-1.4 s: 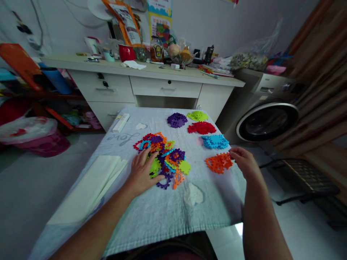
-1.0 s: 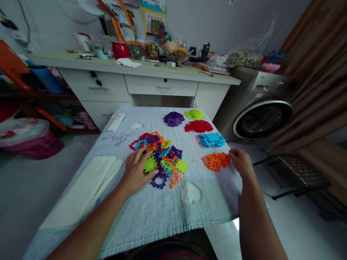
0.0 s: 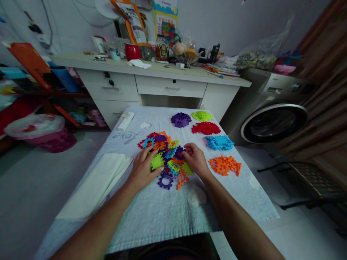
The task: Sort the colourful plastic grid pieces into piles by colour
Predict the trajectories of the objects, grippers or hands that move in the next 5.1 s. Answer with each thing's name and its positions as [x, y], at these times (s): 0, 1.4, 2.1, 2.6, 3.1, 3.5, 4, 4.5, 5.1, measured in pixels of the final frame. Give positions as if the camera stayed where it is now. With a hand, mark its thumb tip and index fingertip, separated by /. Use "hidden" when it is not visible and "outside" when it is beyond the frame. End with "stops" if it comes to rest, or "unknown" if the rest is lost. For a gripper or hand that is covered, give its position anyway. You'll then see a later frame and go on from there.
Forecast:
purple grid piece: [182, 152] [179, 118] hidden hidden hidden hidden hidden hidden hidden
small lime green grid piece: [173, 144] [173, 144] [173, 144] [174, 144] [181, 140] [182, 145] [182, 144] [183, 144] [200, 114]
right hand: [183, 153]/[183, 149] [185, 119]/[181, 115] [178, 141]/[175, 141] [178, 141]/[177, 139] [185, 139]/[182, 137] [180, 148]/[182, 142] [181, 149]/[182, 140] [184, 149]/[182, 139] [200, 117]/[201, 114]

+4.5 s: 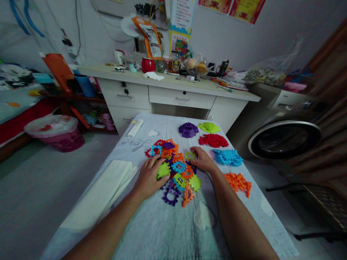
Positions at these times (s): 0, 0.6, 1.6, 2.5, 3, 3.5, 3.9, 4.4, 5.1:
small lime green grid piece: [190, 155] [208, 126] [210, 126] hidden hidden hidden hidden hidden hidden
orange window grid square: hidden [178, 157] [178, 157] [178, 157] [179, 155] [182, 150] [210, 155] [237, 179] [243, 181]
right hand: [191, 161]/[190, 150] [208, 129]/[210, 126] [213, 126]/[211, 125] [189, 135]/[187, 134] [181, 154]/[179, 150] [186, 148]/[185, 147] [213, 152]/[212, 150] [233, 177]/[231, 176] [246, 181]/[240, 177]

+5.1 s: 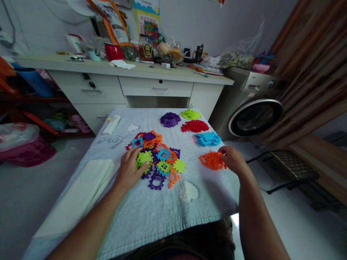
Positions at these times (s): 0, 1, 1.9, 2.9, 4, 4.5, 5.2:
orange window grid square: [172, 157] [171, 144] [207, 157] [216, 160] [216, 160] [216, 160] hidden
purple grid piece: [176, 152] [176, 152] [176, 152] [178, 146] [162, 123] hidden hidden
solid purple grid piece: [149, 136] [149, 136] [149, 136] [149, 136] [149, 136] [149, 134] [163, 122]
right hand: [223, 156]/[218, 153] [175, 147]/[170, 145] [205, 155]/[204, 154] [180, 150]/[177, 144] [163, 127]/[162, 127] [150, 138]/[152, 136] [162, 122]/[161, 125]

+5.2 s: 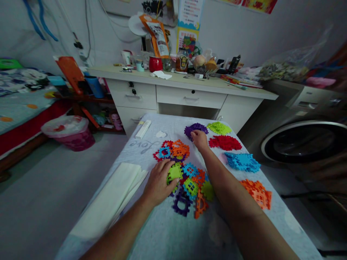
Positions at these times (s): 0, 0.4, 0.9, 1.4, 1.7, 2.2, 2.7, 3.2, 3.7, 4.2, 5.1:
orange window grid square: [178, 150] [178, 150] [178, 150] [178, 150] [176, 150] [213, 158] [255, 191] hidden hidden hidden hidden
solid lime green grid square: [208, 191] [208, 191] [208, 191] [208, 191] [208, 191] [208, 191] [208, 191] [208, 191] [207, 187] [208, 184] [234, 125]
left hand: [176, 178]/[175, 163] [176, 178]/[175, 163] [175, 179]/[176, 164] [174, 176]/[173, 162] [174, 177]/[174, 163] [175, 178]/[174, 165] [176, 179]/[175, 166] [177, 180]/[175, 167] [192, 204]/[194, 182] [191, 203]/[193, 190] [178, 176]/[179, 169]
right hand: [192, 133]/[190, 136] [190, 132]/[190, 129] [184, 149]/[184, 146] [181, 155]/[178, 144] [181, 152]/[177, 151] [216, 155]/[215, 153] [251, 184]/[248, 184] [229, 184]/[225, 181] [205, 196]/[202, 178] [207, 192]/[205, 178] [230, 126]/[232, 122]

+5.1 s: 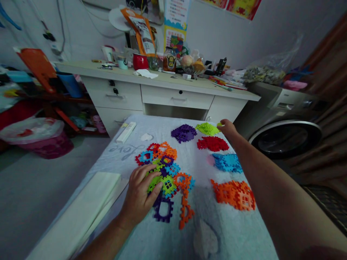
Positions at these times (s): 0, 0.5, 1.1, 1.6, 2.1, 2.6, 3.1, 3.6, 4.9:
solid lime green grid square: [220, 126] [214, 129] [212, 130] hidden hidden hidden hidden hidden hidden
orange arch grid square: [183, 181] [183, 181] [183, 181] [183, 181] [183, 181] [234, 183] [239, 197] hidden hidden
orange grid triangle: hidden hidden hidden [187, 192] [187, 192] [187, 192] [187, 192] [187, 192] [238, 191]
right hand: [217, 127]/[219, 123] [215, 131]/[217, 127] [218, 128]/[217, 125] [187, 172]/[183, 168] [187, 181]/[183, 183] [237, 185]/[235, 182] [238, 199]/[232, 198] [226, 191]/[222, 192] [233, 191]/[231, 179]

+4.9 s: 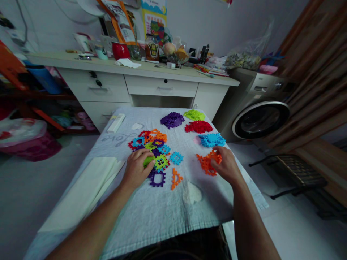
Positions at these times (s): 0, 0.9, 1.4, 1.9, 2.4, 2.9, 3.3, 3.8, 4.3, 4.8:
orange grid triangle: [176, 179] [176, 179] [176, 180] [177, 178] [179, 179] [225, 153] [226, 159] [223, 158] hidden hidden
light blue grid square: [176, 158] [176, 158] [176, 158] [176, 158] [176, 158] [176, 158] [176, 158] [176, 158] [175, 158] [191, 146]
right hand: [213, 159]/[212, 150] [200, 159]/[198, 153] [175, 186]/[171, 172] [176, 184]/[174, 173] [178, 184]/[180, 177] [220, 154]/[223, 154] [226, 156]/[226, 156] [229, 155]/[223, 153] [174, 165]/[175, 153] [191, 150]/[191, 144]

